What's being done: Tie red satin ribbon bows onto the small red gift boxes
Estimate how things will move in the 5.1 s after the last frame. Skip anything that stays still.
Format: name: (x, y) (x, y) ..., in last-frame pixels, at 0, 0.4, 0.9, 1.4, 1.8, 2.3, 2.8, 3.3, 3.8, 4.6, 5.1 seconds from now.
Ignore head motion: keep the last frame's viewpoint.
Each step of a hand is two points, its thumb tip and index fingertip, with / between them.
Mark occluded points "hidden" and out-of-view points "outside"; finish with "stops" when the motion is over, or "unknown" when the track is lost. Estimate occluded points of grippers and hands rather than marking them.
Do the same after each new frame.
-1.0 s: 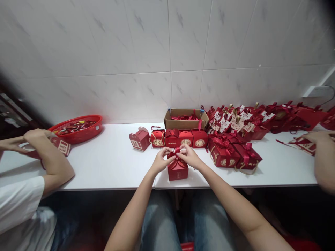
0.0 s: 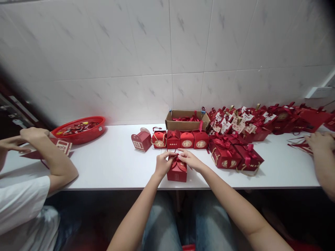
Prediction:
left hand: (174, 156)/(177, 155) (175, 157)/(174, 154) (175, 159)/(176, 157) (174, 159)/(177, 158) (174, 159)/(174, 155) (170, 158)/(171, 158) (174, 154)/(174, 161) (176, 154)/(173, 161) (179, 158)/(167, 161) (178, 159)/(170, 164) unknown
right hand: (177, 156)/(180, 162) (177, 155)/(178, 161) (183, 156)/(182, 156) (178, 152)/(178, 154) (177, 158)/(174, 159) (181, 160)/(173, 165) (179, 155)/(176, 155) (179, 155)/(177, 154) (180, 156)/(182, 153) (182, 154)/(186, 153) (184, 153)/(189, 156)

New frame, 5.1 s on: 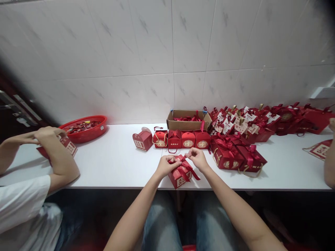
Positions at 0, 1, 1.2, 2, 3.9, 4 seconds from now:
red gift box with satin bow: (180, 174) (179, 176) (179, 177) (178, 177) (286, 146) (265, 145)
right hand: (185, 153)/(190, 156) (177, 166)/(176, 165) (177, 167)/(177, 166) (178, 167)/(178, 167) (272, 152)/(307, 151) (265, 151)/(283, 148)

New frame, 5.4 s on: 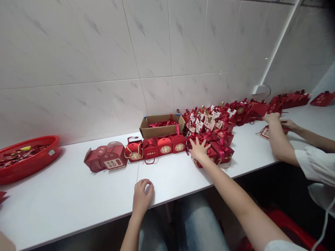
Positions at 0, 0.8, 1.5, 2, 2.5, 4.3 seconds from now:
red gift box with bow and gold cord: (204, 155) (225, 150) (236, 149) stops
dark red gift box with bow: (222, 153) (246, 148) (255, 146) (252, 142) (254, 143) (255, 143)
left hand: (151, 185)/(152, 186) (151, 184)/(150, 184) (151, 184)/(148, 181) stops
right hand: (188, 148)/(190, 139) (212, 141)/(209, 135) (231, 148)/(243, 139) (230, 146)/(247, 139) (224, 146)/(227, 139) (222, 114)/(219, 110)

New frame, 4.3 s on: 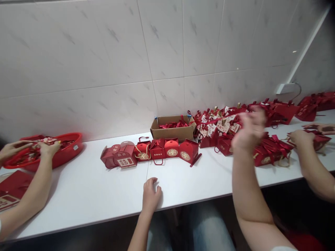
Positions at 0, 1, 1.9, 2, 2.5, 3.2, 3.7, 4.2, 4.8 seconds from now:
small red gift box with gold emblem: (189, 151) (184, 167) (169, 187) (168, 187) (168, 189) (167, 189) (165, 191) stops
red satin ribbon: (250, 112) (279, 193) (201, 184) (200, 184) (200, 183) (188, 184) (175, 179) stops
left hand: (157, 186)/(157, 180) (180, 174)/(173, 155) (170, 181)/(171, 170) (170, 181)/(172, 169) (171, 181)/(173, 170) (169, 172)/(170, 171) (159, 173)/(157, 170) (151, 178)/(150, 176) (153, 179)/(151, 175)
right hand: (240, 117)/(237, 113) (296, 165)/(274, 157) (183, 169)/(183, 176) (182, 168)/(182, 175) (183, 170)/(185, 177) (176, 162)/(175, 161) (172, 142)/(172, 146) (157, 172)/(164, 176) (156, 171)/(161, 176)

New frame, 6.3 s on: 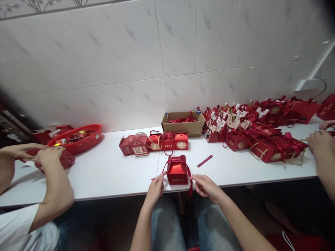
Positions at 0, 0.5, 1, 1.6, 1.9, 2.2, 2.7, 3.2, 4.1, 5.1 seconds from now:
red satin ribbon: (177, 160) (178, 161) (177, 160) (177, 159) (176, 159) (176, 159) (176, 160) (176, 159) (175, 136) (175, 142)
left hand: (164, 175)/(169, 175) (160, 159)/(163, 158) (155, 150)/(155, 153) (164, 143)/(162, 142) (165, 137)/(166, 135) (164, 134)/(161, 133) (162, 132)/(161, 132) (165, 134)/(165, 133) (175, 135)/(174, 134) (172, 144)/(173, 143)
right hand: (193, 175)/(190, 182) (200, 158)/(198, 157) (204, 150)/(205, 150) (186, 145)/(187, 145) (185, 137)/(184, 138) (183, 135)/(182, 134) (184, 133)/(182, 131) (184, 128)/(183, 128) (176, 133)/(173, 134) (180, 142)/(175, 144)

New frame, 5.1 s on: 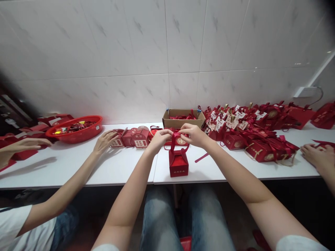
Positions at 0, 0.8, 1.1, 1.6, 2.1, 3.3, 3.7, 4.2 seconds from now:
red satin ribbon: (176, 135) (178, 157) (178, 157) (179, 157) (180, 156) (181, 156) (182, 157) (181, 152)
left hand: (173, 136)/(175, 136) (142, 162)/(141, 160) (147, 161)/(147, 157) (175, 158)/(170, 150) (176, 155)/(168, 160) (178, 158)/(171, 163) (178, 158)/(171, 163) (183, 148)/(184, 149)
right hand: (181, 135)/(176, 137) (210, 155)/(210, 160) (211, 153)/(213, 148) (181, 160)/(180, 156) (184, 157)/(194, 162) (183, 151)/(182, 149) (184, 153)/(185, 150) (184, 153)/(185, 149)

